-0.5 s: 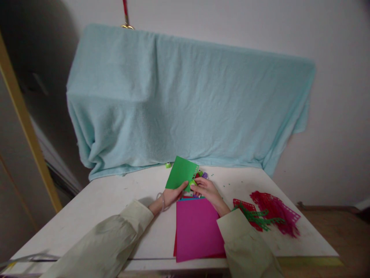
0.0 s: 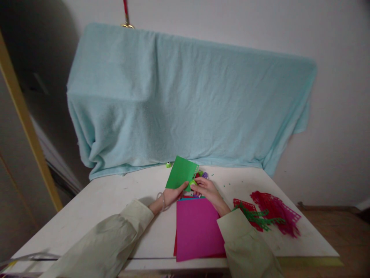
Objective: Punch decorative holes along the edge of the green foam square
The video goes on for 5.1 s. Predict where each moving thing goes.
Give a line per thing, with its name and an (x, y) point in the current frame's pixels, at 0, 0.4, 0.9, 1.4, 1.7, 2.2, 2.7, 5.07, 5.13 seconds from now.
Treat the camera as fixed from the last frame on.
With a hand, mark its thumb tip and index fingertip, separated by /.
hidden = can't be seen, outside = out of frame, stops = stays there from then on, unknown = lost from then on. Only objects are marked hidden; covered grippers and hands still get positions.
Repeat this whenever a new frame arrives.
left hand: (188, 183)/(183, 195) (188, 183)/(182, 195) (188, 182)/(182, 196) (188, 183)/(182, 195) (188, 183)/(185, 192) (186, 180)/(183, 192) (186, 180)/(184, 191) (186, 189)/(186, 182) (186, 190)/(187, 182)

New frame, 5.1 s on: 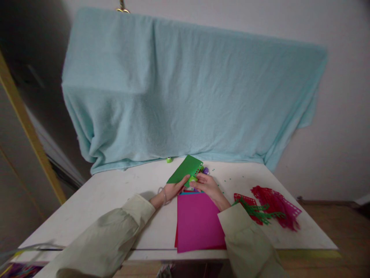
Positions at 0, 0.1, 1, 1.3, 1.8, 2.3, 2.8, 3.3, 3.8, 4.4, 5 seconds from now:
green foam square: (186, 170) (186, 170) (186, 170) (186, 171) (188, 172) (185, 167) (183, 166) (177, 164) (184, 167) (187, 169) (188, 170)
lime green craft punch: (193, 179) (193, 179) (193, 179) (193, 180) (193, 181) (193, 181) (192, 179) (201, 171) (202, 177) (202, 181) (202, 182)
left hand: (186, 183)/(187, 177) (187, 185)/(188, 177) (186, 185)/(188, 178) (186, 186)/(189, 179) (189, 183)/(189, 181) (188, 176)/(189, 175) (185, 173)/(186, 171) (181, 170)/(183, 172) (186, 174)/(187, 173) (188, 176)/(189, 176) (189, 178)/(190, 175)
right hand: (192, 184)/(192, 180) (192, 184)/(192, 180) (191, 184)/(192, 181) (192, 184)/(192, 181) (190, 183)/(190, 180) (190, 183)/(190, 179) (191, 183)/(192, 179) (204, 171)/(202, 169) (197, 178)/(195, 175) (193, 179)/(198, 186) (194, 182)/(198, 187)

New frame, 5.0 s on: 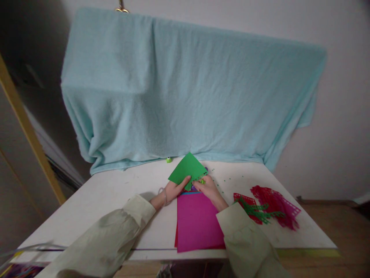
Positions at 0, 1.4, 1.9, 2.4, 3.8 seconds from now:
right hand: (193, 182)/(198, 187) (194, 182)/(197, 187) (194, 179)/(194, 183) (193, 178)/(196, 177) (193, 178)/(196, 181)

